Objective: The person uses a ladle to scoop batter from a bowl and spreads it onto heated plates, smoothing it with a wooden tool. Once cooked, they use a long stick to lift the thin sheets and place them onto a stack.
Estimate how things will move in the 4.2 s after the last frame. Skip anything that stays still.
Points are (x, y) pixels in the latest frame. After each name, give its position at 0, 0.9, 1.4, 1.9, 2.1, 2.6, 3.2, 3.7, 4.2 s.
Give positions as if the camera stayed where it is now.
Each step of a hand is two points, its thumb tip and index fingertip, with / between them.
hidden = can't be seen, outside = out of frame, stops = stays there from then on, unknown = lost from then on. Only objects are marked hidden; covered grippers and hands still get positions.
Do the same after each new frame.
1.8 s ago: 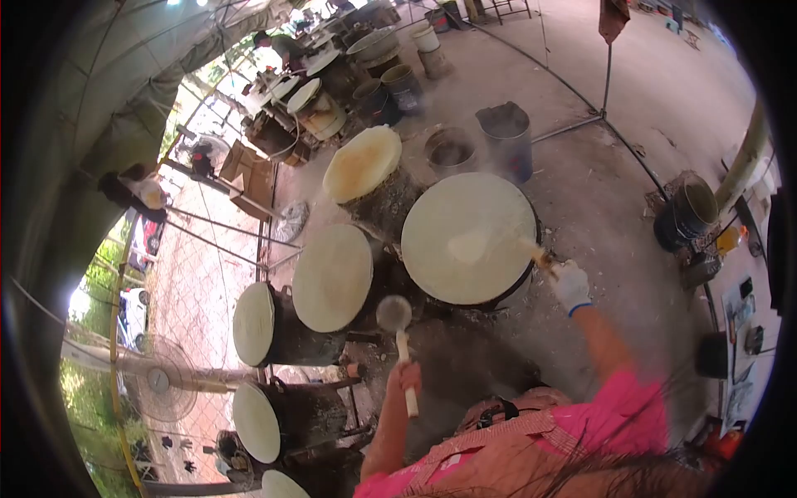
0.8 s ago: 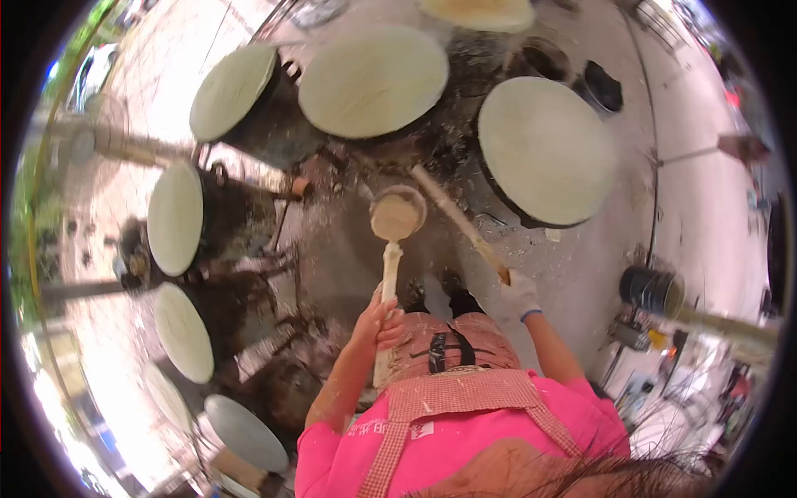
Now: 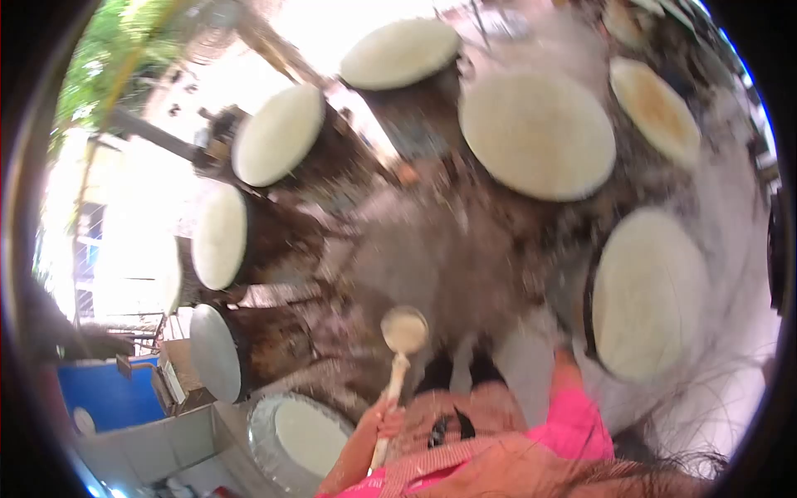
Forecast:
metal ladle with wooden handle: (396, 373) (301, 350) (300, 466) (334, 458) (271, 495) outside (243, 440) (193, 363) (184, 379)
long flat wooden spreading stick: hidden (295, 261) (256, 398) (306, 430) (273, 444) (215, 488) (255, 389) (190, 325) (195, 328)
left hand: (388, 396)/(389, 411) (303, 359)/(308, 363) (312, 464)/(312, 462) (330, 455)/(335, 456) (272, 494)/(279, 496) outside (246, 443)/(241, 440) (200, 361)/(201, 365) (200, 380)/(190, 383)
right hand: (546, 332)/(549, 324) (345, 257)/(351, 252) (257, 368)/(255, 358) (299, 411)/(296, 399) (274, 425)/(267, 415) (225, 453)/(226, 449) (266, 360)/(270, 350) (207, 306)/(207, 300) (211, 316)/(214, 311)

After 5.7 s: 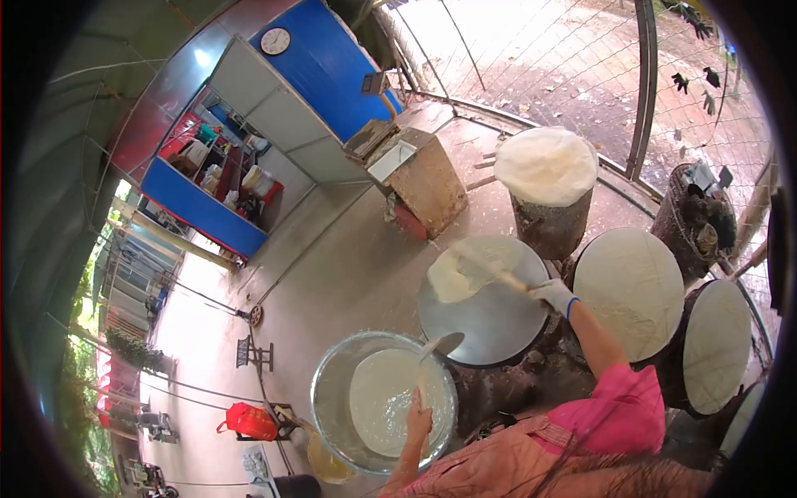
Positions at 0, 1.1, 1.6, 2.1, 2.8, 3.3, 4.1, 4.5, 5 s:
metal ladle with wooden handle: (422, 367) (411, 446) (423, 457) (403, 468) (375, 487) (397, 473) (429, 451) (424, 458) (404, 451)
long flat wooden spreading stick: (496, 273) (492, 290) (459, 287) (553, 343) (452, 377) (517, 357) (542, 310) (489, 322) (538, 303)
left hand: (429, 412)/(415, 390) (430, 460)/(427, 461) (438, 472)/(438, 474) (411, 483)/(408, 491) outside/(385, 490) (400, 493)/outside (419, 480)/(417, 491) (416, 474)/(412, 485) (404, 467)/(398, 476)
right hand: (532, 299)/(530, 298) (520, 290)/(518, 290) (515, 285)/(514, 286) (589, 386)/(586, 379) (490, 409)/(493, 402) (530, 388)/(536, 383) (553, 338)/(557, 336) (527, 348)/(530, 342) (551, 336)/(550, 333)

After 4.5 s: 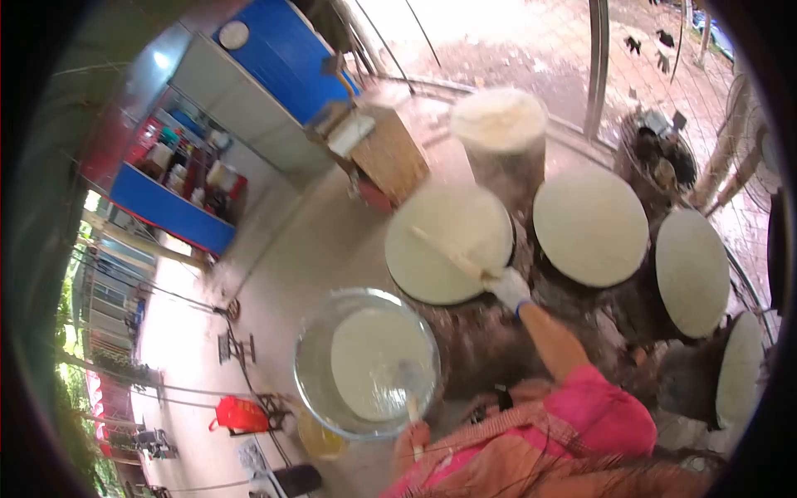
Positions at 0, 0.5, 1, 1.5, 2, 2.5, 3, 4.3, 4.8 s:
metal ladle with wooden handle: (412, 406) (391, 400) (401, 326) (418, 316) (470, 361) (606, 391) (658, 397) (689, 393) (687, 457)
long flat wooden spreading stick: (455, 256) (500, 235) (486, 257) (480, 295) (513, 327) (706, 417) (699, 433) hidden hidden
left hand: (407, 424)/(405, 437) (393, 418)/(388, 428) (404, 336)/(397, 348) (426, 321)/(426, 338) (466, 364)/(459, 384) (597, 393)/(589, 404) (653, 395)/(644, 402) (686, 394)/(685, 393) (682, 469)/(683, 469)
right hand: (495, 277)/(498, 273) (517, 264)/(517, 264) (519, 275)/(525, 274) (508, 327)/(513, 322) (544, 380)/(551, 370) (682, 448)/(681, 451) (668, 473)/(666, 478) unknown

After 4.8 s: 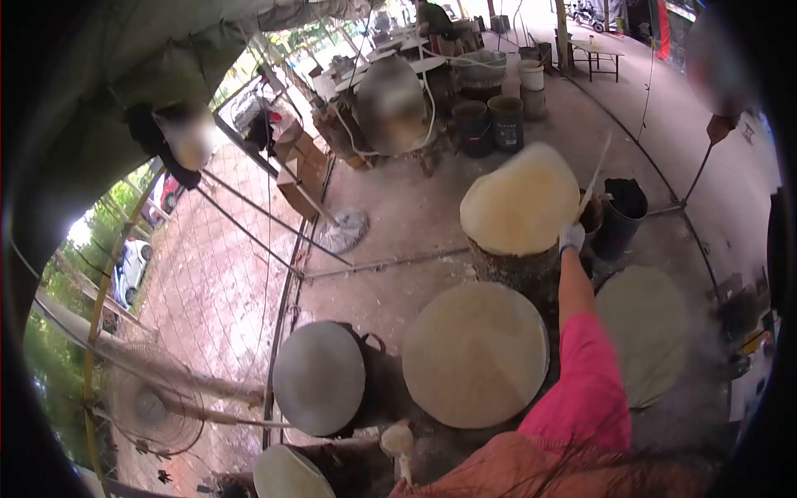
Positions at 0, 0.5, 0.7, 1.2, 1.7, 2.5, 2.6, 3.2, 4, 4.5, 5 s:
metal ladle with wooden handle: (403, 463) (410, 487) outside hidden hidden hidden hidden outside (292, 384) (280, 419) (292, 452)
long flat wooden spreading stick: (592, 184) (522, 186) (391, 302) hidden outside hidden hidden outside (353, 372) (315, 366) (321, 377)
left hand: (419, 435)/(417, 444) outside outside unknown
right hand: (566, 214)/(568, 217) (532, 232)/(542, 226) (444, 322)/(446, 314) outside outside unknown

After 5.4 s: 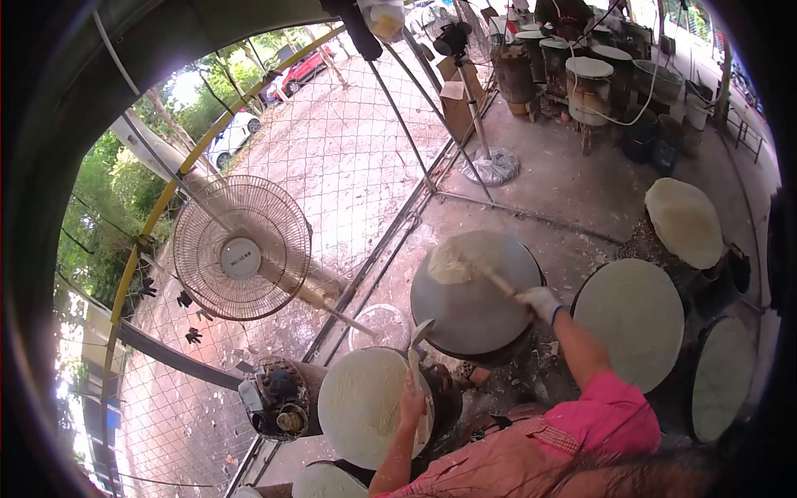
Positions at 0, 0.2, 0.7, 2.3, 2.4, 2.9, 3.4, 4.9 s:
metal ladle with wooden handle: (413, 361) (416, 362) (414, 388) (406, 450) (406, 452) (397, 474) (407, 468) (412, 452)
long flat wooden spreading stick: (493, 276) (505, 272) (472, 264) (546, 321) (570, 328) (523, 359) (504, 352) (528, 302)
left hand: (423, 395)/(410, 372) (426, 394)/(410, 372) (430, 414)/(410, 399) (425, 472)/(411, 458) (421, 474)/(409, 460) outside/(402, 486) (410, 494)/outside (419, 471)/(415, 482)
right hand: (523, 296)/(521, 294) (525, 288)/(523, 288) (514, 275)/(513, 277) (611, 315)/(604, 316) (616, 350)/(608, 345) (531, 393)/(535, 387) (515, 373)/(520, 366) (537, 326)/(537, 322)

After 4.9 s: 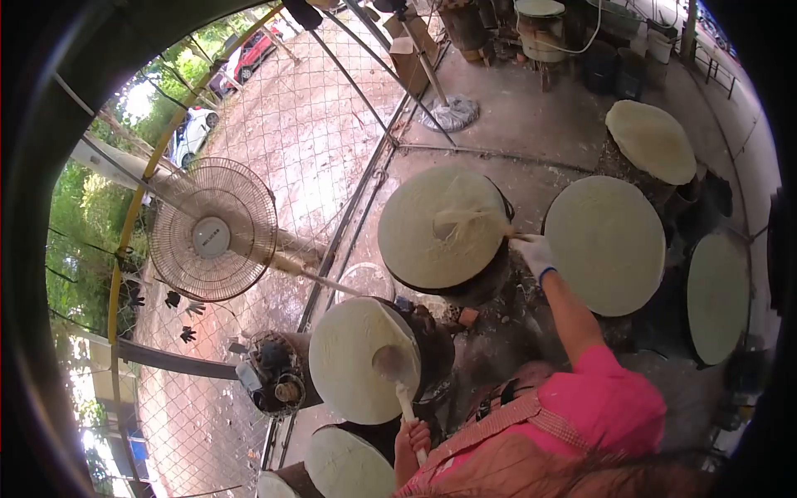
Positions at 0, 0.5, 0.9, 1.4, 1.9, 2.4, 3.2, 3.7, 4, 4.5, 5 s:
metal ladle with wooden handle: (402, 396) (403, 389) (398, 319) (424, 298) (435, 385) outside (371, 417) (358, 450) (367, 490) (482, 474) (576, 433)
long flat wooden spreading stick: (492, 225) (499, 200) (493, 238) (478, 278) (459, 319) (403, 436) (399, 401) (393, 400) (391, 396) (518, 383) (664, 348)
left hand: (413, 416)/(411, 428) (408, 408)/(405, 420) (405, 327)/(400, 340) (432, 309)/(435, 317) (439, 390)/(448, 400) outside (372, 411)/(378, 415) (362, 450)/(371, 460) outside (480, 495)/outside (568, 443)/(563, 459)
right hand: (504, 247)/(505, 245) (511, 226)/(514, 223) (523, 251)/(526, 246) (519, 310)/(523, 305) (511, 339)/(508, 327) (457, 421)/(458, 409) (450, 405)/(446, 396) (440, 404)/(441, 396) (439, 409)/(439, 400) (567, 409)/(564, 394) (681, 394)/(688, 385)

